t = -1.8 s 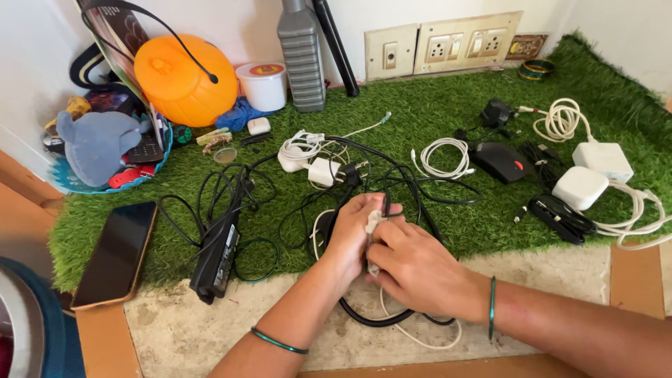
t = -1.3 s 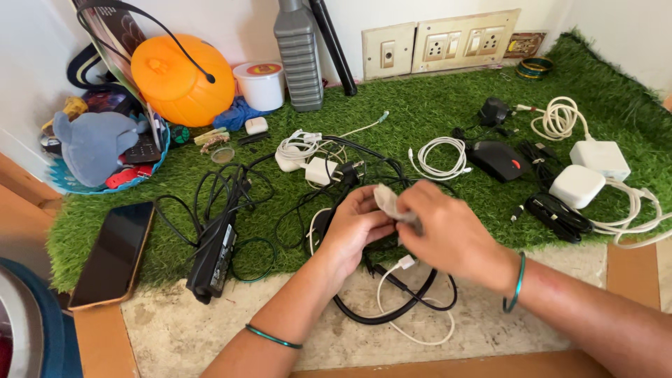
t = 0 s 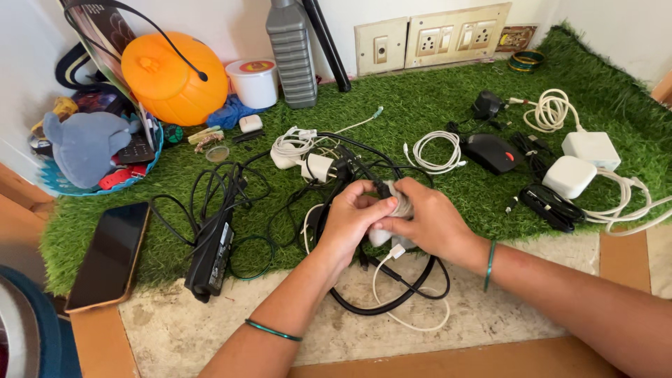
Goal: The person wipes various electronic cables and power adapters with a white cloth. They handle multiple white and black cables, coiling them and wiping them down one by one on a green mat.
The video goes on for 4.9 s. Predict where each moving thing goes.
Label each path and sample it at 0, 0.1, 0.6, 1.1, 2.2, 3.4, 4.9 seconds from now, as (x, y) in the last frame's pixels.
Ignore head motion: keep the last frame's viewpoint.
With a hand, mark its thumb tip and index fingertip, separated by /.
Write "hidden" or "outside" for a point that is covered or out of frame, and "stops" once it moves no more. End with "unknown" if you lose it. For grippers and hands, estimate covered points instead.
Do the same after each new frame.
white cloth: (391, 213) (388, 222) (403, 218) (398, 220) (387, 217) (386, 229) (400, 176)
black two-pin power cord: (380, 194) (382, 195) (387, 189) (391, 185) (374, 193) (371, 201) (375, 201)
left hand: (391, 200)/(385, 195) (390, 199)/(386, 200) (379, 190)/(387, 187) (387, 197)/(393, 186) (381, 201)/(382, 192) stops
right hand: (379, 222)/(395, 189) (377, 227)/(396, 204) (404, 208)/(392, 196) (388, 227)/(393, 179) (390, 223)/(388, 196) (399, 221)/(382, 194) (406, 215)/(383, 207)

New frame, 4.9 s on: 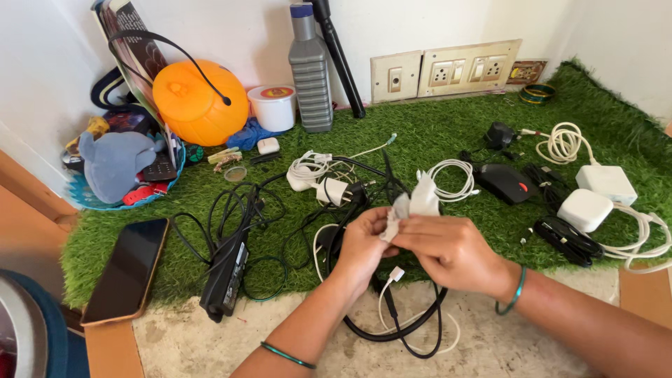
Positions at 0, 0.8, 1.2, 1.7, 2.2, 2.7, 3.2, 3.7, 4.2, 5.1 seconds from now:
white cloth: (416, 203) (427, 194) (464, 214) (437, 231) (395, 267) (425, 259) (394, 230) (412, 231) (428, 213) (415, 224)
black two-pin power cord: (388, 226) (389, 235) (381, 236) (411, 217) (368, 254) (403, 230) (344, 219) (381, 205) (401, 199) (334, 214)
left hand: (396, 226)/(397, 212) (385, 222)/(394, 211) (376, 211)/(384, 226) (412, 230)/(408, 212) (331, 199)/(343, 208) (400, 218)/(406, 230) (308, 184)/(332, 188) (389, 206)/(398, 194) (394, 204)/(402, 201) (294, 174)/(308, 177)
right hand: (421, 241)/(398, 233) (419, 229)/(400, 205) (420, 228)/(407, 213) (449, 202)/(441, 189) (405, 259)/(398, 243) (430, 223)/(432, 211) (413, 221)/(411, 211) (433, 210)/(421, 206) (444, 193)/(428, 178) (424, 211)/(415, 197)

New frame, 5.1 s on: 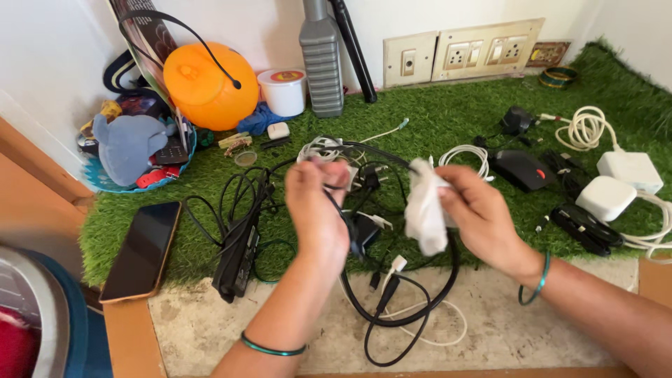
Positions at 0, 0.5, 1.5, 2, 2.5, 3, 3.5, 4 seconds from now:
white cloth: (426, 210) (416, 253) (425, 260) (371, 241) (523, 141) (419, 198) (464, 188) (460, 185)
black two-pin power cord: (344, 200) (397, 193) (415, 203) (322, 164) (330, 156) (308, 162) (440, 230) (422, 200)
left hand: (304, 159)/(318, 162) (381, 178)/(387, 167) (421, 214)/(434, 196) (316, 146)/(331, 134) (340, 150)/(345, 142) (305, 141)/(313, 142) (449, 246)/(425, 248) (423, 199)/(422, 211)
right hand: (435, 198)/(427, 183) (421, 235)/(412, 223) (426, 246)/(421, 237) (406, 237)/(399, 233) (570, 104)/(557, 108) (440, 196)/(441, 195) (465, 177)/(480, 167) (472, 170)/(477, 164)

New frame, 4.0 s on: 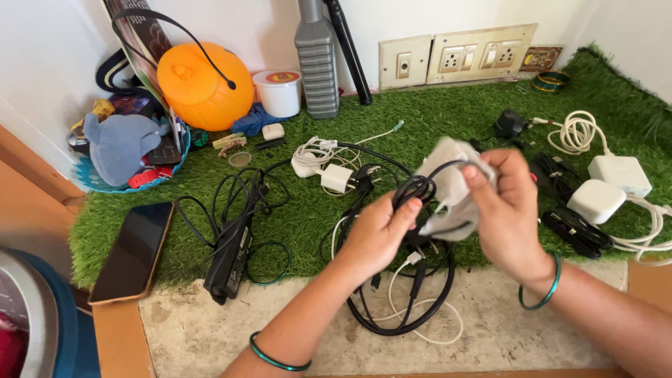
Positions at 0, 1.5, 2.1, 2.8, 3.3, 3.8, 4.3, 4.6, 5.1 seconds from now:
white cloth: (453, 187) (411, 236) (442, 181) (465, 213) (447, 243) (474, 241) (475, 231) (464, 230) (444, 221)
black two-pin power cord: (415, 202) (328, 190) (385, 197) (378, 191) (363, 198) (384, 201) (442, 261) (398, 204) (389, 210)
left hand: (416, 200)/(415, 212) (297, 152)/(318, 168) (430, 215)/(391, 193) (407, 192)/(392, 201) (380, 176)/(379, 174) (416, 201)/(399, 201) (442, 275)/(436, 259) (426, 227)/(418, 210) (415, 202)/(412, 195)
right hand: (464, 172)/(469, 166) (412, 240)/(407, 209) (435, 224)/(431, 212) (453, 188)/(447, 163) (446, 216)/(440, 204) (482, 202)/(471, 204) (473, 183)/(478, 152) (441, 195)/(433, 165) (409, 255)/(421, 230)

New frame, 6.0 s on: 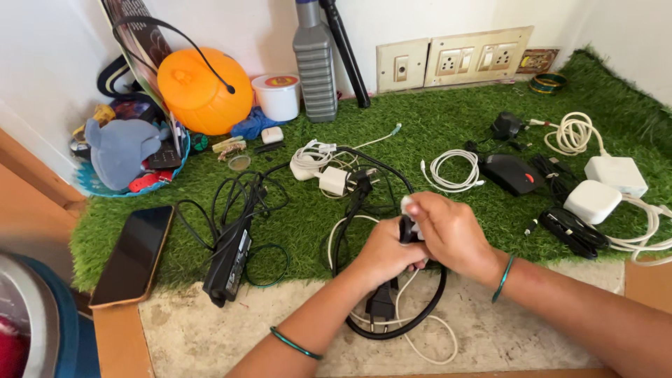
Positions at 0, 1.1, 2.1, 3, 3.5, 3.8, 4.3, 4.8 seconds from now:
white cloth: (411, 210) (409, 207) (438, 204) (382, 260) (388, 252) (414, 249) (400, 255) (399, 259)
black two-pin power cord: (404, 239) (408, 241) (380, 223) (382, 220) (384, 222) (383, 218) (389, 224) (383, 220)
left hand: (434, 250)/(433, 245) (429, 243)/(425, 240) (380, 195)/(392, 203) (370, 191)/(384, 202) (372, 190)/(392, 201) (370, 191)/(387, 199) (376, 192)/(391, 200) (371, 191)/(385, 200)
right hand: (412, 209)/(412, 201) (402, 216)/(407, 205) (442, 208)/(451, 176) (391, 270)/(377, 265) (395, 258)/(387, 253) (391, 291)/(379, 289) (417, 265)/(395, 264) (398, 261)/(391, 259)

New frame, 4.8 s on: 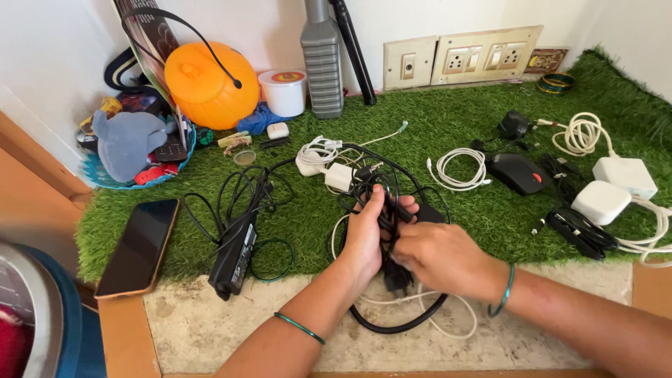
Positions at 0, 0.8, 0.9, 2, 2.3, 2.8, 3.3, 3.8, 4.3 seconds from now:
white cloth: (405, 255) (402, 261) (388, 251) (424, 240) (397, 233) (402, 225) (429, 264) (399, 278) (407, 268)
black two-pin power cord: (388, 216) (382, 213) (383, 212) (373, 210) (368, 199) stops
left hand: (378, 187)/(391, 196) (374, 186)/(384, 192) (375, 186)/(385, 193) (384, 190)/(378, 187) stops
right hand: (404, 257)/(397, 255) (404, 260)/(399, 255) (402, 261)/(390, 254) (412, 248)/(411, 232) (422, 269)/(395, 259) (409, 252)/(402, 239) (404, 239)/(427, 247) (398, 275)/(399, 258) (394, 259)/(392, 219)

